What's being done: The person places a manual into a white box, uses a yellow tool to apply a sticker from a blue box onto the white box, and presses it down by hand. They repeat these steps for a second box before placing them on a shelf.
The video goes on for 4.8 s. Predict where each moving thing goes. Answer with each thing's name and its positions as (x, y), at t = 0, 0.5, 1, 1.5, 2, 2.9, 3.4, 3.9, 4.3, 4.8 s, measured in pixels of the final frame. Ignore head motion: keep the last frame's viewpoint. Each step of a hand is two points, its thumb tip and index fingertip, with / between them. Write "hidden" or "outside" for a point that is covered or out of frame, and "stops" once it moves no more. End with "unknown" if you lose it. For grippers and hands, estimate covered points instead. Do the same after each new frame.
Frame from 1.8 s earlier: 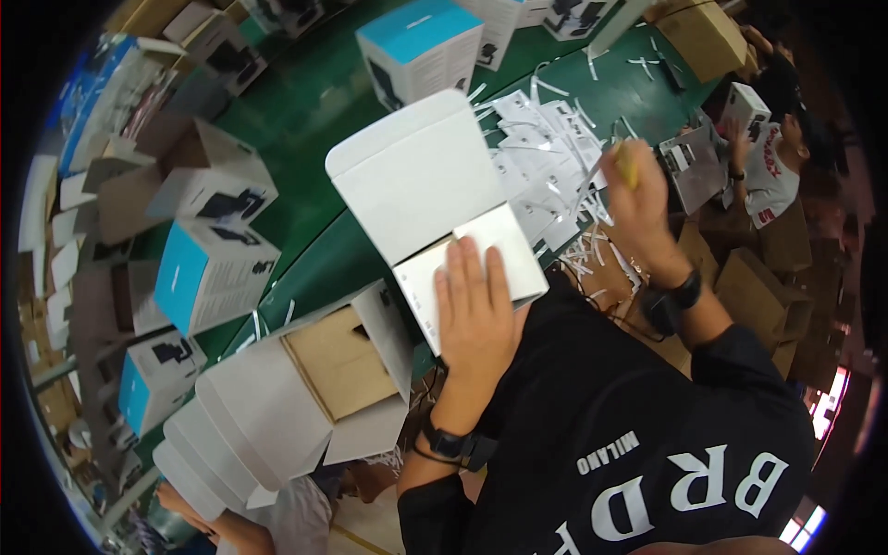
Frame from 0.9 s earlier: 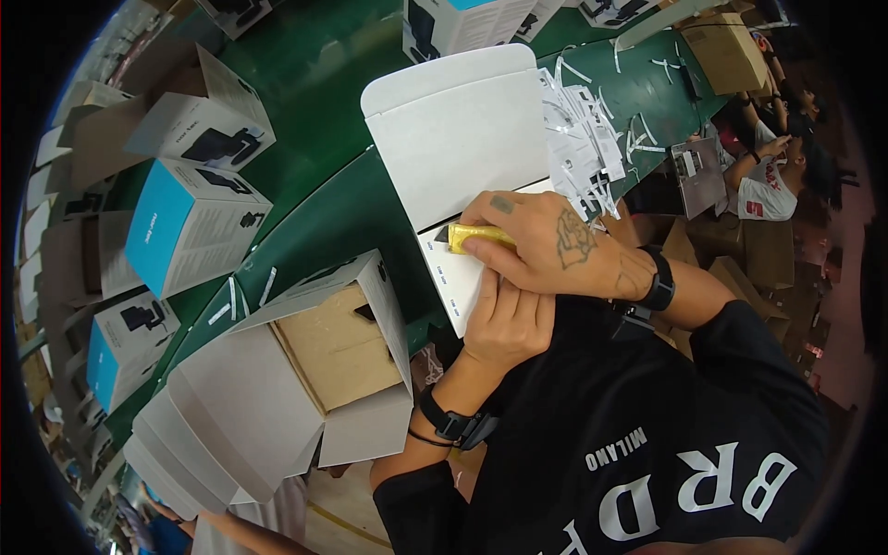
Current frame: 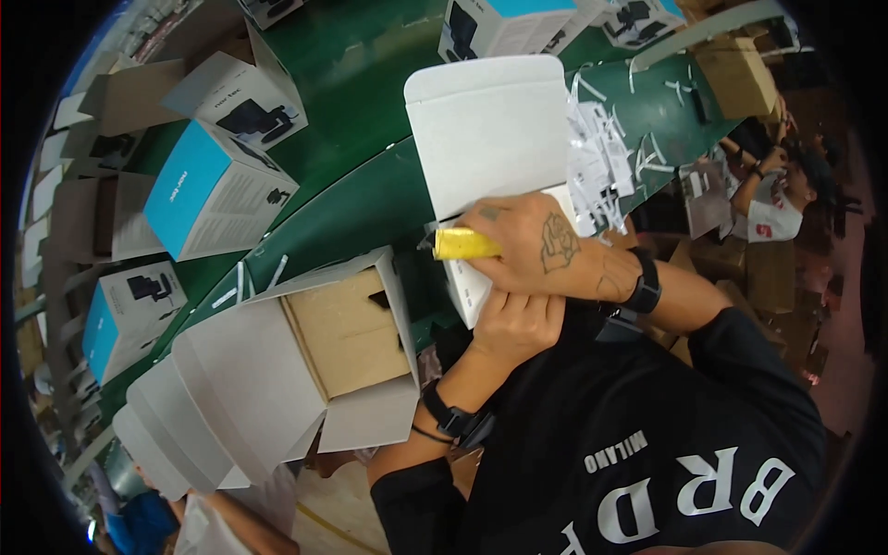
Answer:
white box with blue lid: (502, 243) (508, 247) (523, 264) (514, 269) (513, 267) (484, 278) (503, 284) (481, 300) (475, 285) (492, 268)
yellow utility knife: (463, 244) (603, 114) (618, 261) (588, 288) (576, 290) (517, 296) (612, 162) (538, 163) stops
left hand: (556, 285)/(545, 277) (562, 287)/(552, 268) (576, 305)/(569, 277) (552, 302)/(554, 273) (550, 301)/(549, 272) (532, 323)/(533, 298) (542, 334)/(530, 295) (540, 343)/(546, 293) (541, 339)/(524, 298) (525, 372)/(522, 330)
right hand: (473, 261)/(465, 235) (594, 120)/(587, 102) (633, 292)/(621, 269) (626, 291)/(617, 302) (612, 304)/(612, 289) (599, 327)/(614, 310) (630, 189)/(623, 189) (529, 320)/(483, 269) (532, 344)/(492, 277) (544, 331)/(531, 299)

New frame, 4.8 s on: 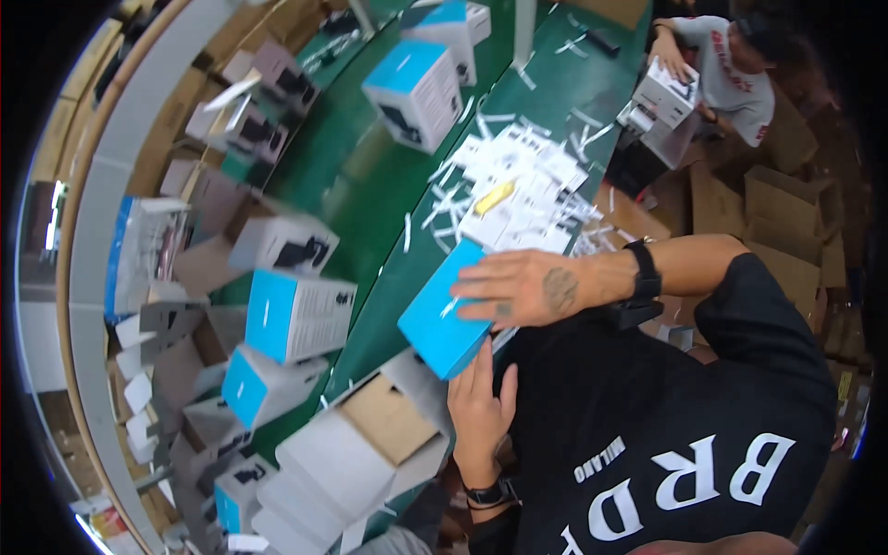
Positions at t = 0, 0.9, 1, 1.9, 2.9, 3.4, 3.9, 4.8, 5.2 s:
white box with blue lid: (455, 312) (446, 324) (446, 325) (439, 336) (336, 169) (351, 146) stops
white box with blue lid: (282, 246) (282, 246) (282, 246) (282, 246) (282, 246) (263, 238) (391, 356) (434, 373) (439, 379)
white paper manual: hidden hidden hidden hidden hidden hidden hidden (507, 236) (460, 309)
left hand: (518, 369)/(490, 341) (471, 380)/(434, 359) (471, 376)/(433, 357) (488, 358)/(428, 311) (417, 445)/(387, 437) (458, 430)/(435, 417) (461, 403)/(424, 383) (404, 449)/(403, 427) (418, 445)/(409, 426)
right hand: (504, 335)/(468, 320) (509, 339)/(473, 301) (507, 340)/(470, 302) (503, 360)/(469, 349) (373, 168)/(345, 116) (276, 211)/(279, 194) (428, 438)/(411, 427) (543, 221)/(545, 211) (559, 255)/(551, 239)

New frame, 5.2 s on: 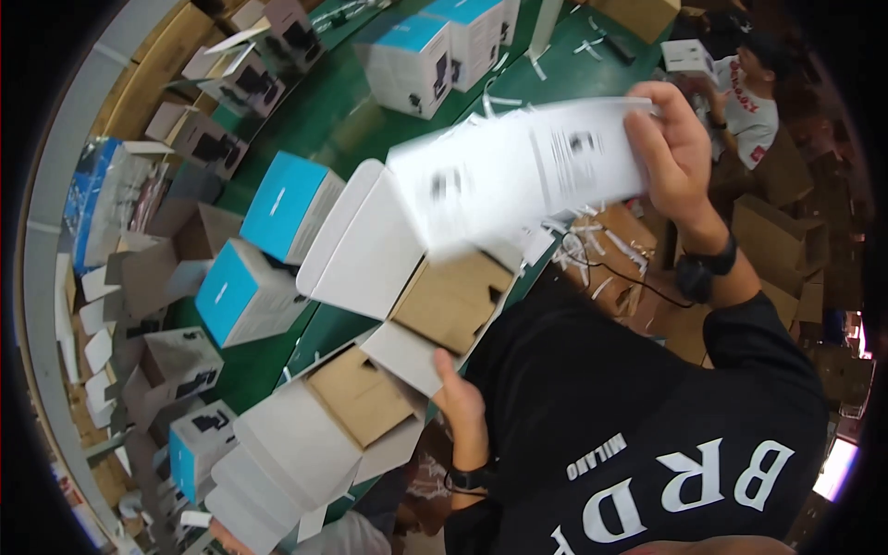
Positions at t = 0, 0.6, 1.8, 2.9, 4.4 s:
white box with blue lid: (447, 296) (445, 293) (452, 334) (463, 336) (452, 331)
yellow utility knife: (489, 167) (489, 167) (472, 184) (508, 263) (534, 218)
white paper manual: (520, 169) (456, 362) hidden hidden hidden
left hand: (424, 360)/(410, 346) (439, 371)/(434, 349) (515, 346)/(466, 289) (519, 346)/(482, 288) (513, 354)/(481, 305)
right hand: (607, 127)/(600, 120) (485, 355)/(471, 331) (479, 186)/(476, 176) (507, 271)/(507, 259) (533, 227)/(533, 220)

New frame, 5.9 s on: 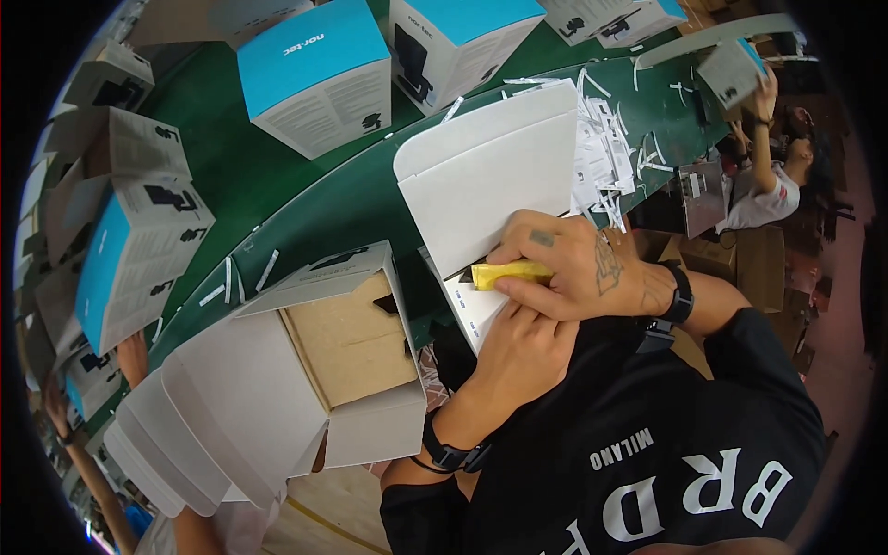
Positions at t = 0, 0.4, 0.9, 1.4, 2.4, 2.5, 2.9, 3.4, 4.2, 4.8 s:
white box with blue lid: (511, 271) (514, 259) (508, 258) (516, 263) (614, 319) (616, 319) (566, 295) (557, 292) (565, 290) (560, 283)
yellow utility knife: (508, 275) (516, 263) (496, 279) (480, 295) (705, 286) (700, 311) (704, 274) (671, 302) (654, 293) (665, 296)
left hand: (569, 329)/(570, 306) (578, 323)/(575, 301) (574, 326)/(575, 301) (586, 337)/(588, 306) (580, 341)/(570, 283) (587, 346)/(592, 283) (559, 341)/(562, 282) (554, 340)/(559, 285) (565, 338)/(575, 285) (566, 330)/(571, 283)
right hand: (505, 289)/(502, 271) (516, 276)/(509, 255) (495, 301)/(490, 276) (483, 290)/(479, 281) (695, 297)/(666, 268) (692, 320)/(668, 295) (696, 284)/(678, 285) (672, 314)/(665, 324) (653, 307)/(658, 291) (662, 302)/(675, 288)

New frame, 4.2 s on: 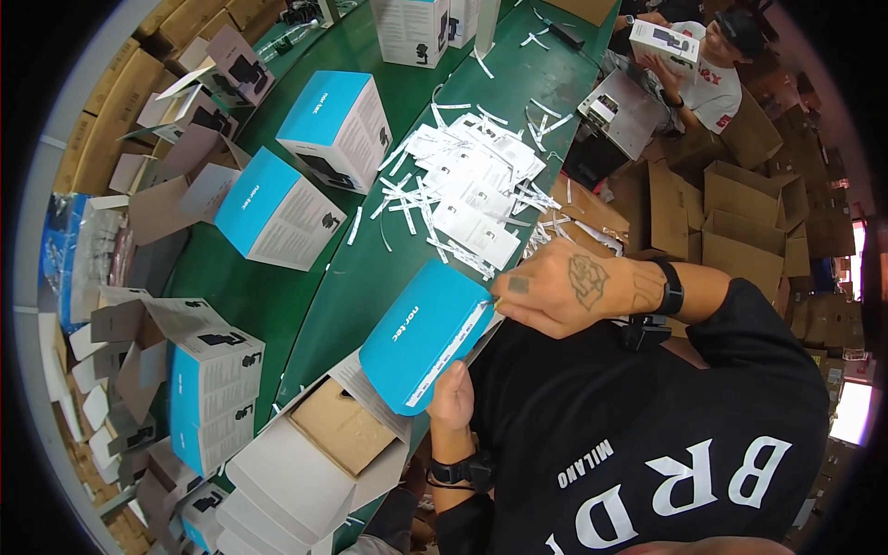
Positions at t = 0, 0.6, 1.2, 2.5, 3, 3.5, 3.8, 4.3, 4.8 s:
white box with blue lid: (427, 337) (423, 334) (440, 316) (435, 333) (441, 337) (433, 318) (432, 317) (435, 303) (276, 261)
yellow utility knife: (498, 300) (495, 301) (479, 166) (517, 319) (540, 334) (527, 307) (527, 310) (523, 275) (263, 94)
left hand: (451, 372)/(433, 330) (453, 365)/(434, 328) (470, 341)/(452, 296) (457, 385)/(413, 366) (471, 393)/(427, 379) (471, 355)/(431, 316) (471, 338)/(421, 298) (465, 360)/(419, 287) (311, 280)/(226, 288)
right hand: (505, 312)/(503, 295) (502, 305)/(498, 290) (460, 176)/(468, 183) (509, 342)/(468, 312) (511, 335)/(495, 338) (500, 312)/(484, 316) (500, 318)/(488, 321) (509, 287)/(492, 293) (260, 96)/(247, 85)

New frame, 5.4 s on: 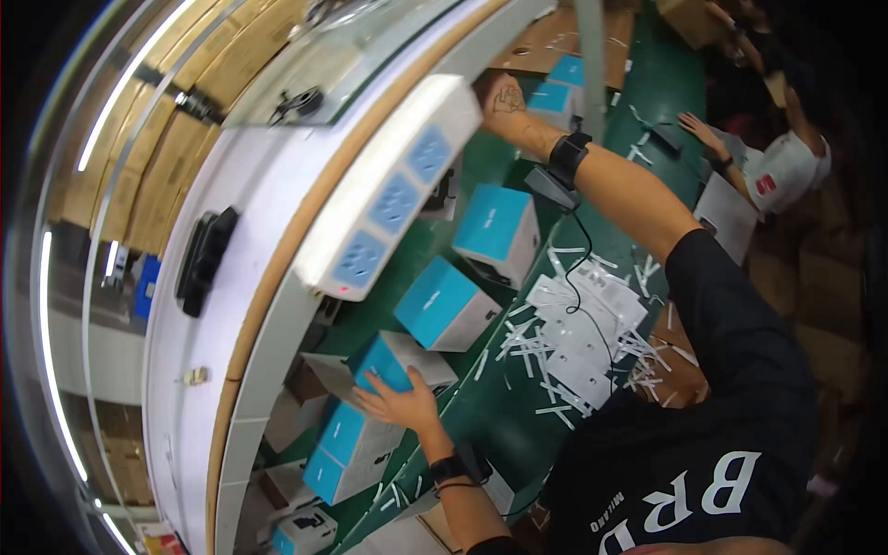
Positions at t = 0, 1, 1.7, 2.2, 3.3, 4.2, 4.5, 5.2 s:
white box with blue lid: hidden (485, 450) (527, 417) (532, 412) (533, 417) (523, 451) stops
yellow utility knife: hidden hidden (600, 306) (628, 391) (599, 422) (553, 422) (545, 428) (538, 429)
white paper manual: hidden hidden (581, 321) (580, 395) hidden hidden hidden hidden
left hand: (414, 374)/(368, 376) (549, 480)/(525, 477) (524, 471)/(505, 460) (519, 491)/(496, 477) (522, 497)/(481, 487) (564, 472)/(524, 449) (561, 475)/(523, 452) (557, 480)/(521, 460)
right hand: (460, 106)/(458, 103) (557, 460)/(552, 458) (597, 325)/(600, 307) (592, 403)/(586, 384) (565, 429)/(579, 424) (556, 427)/(538, 412) (552, 438)/(536, 415) (541, 441)/(553, 427)

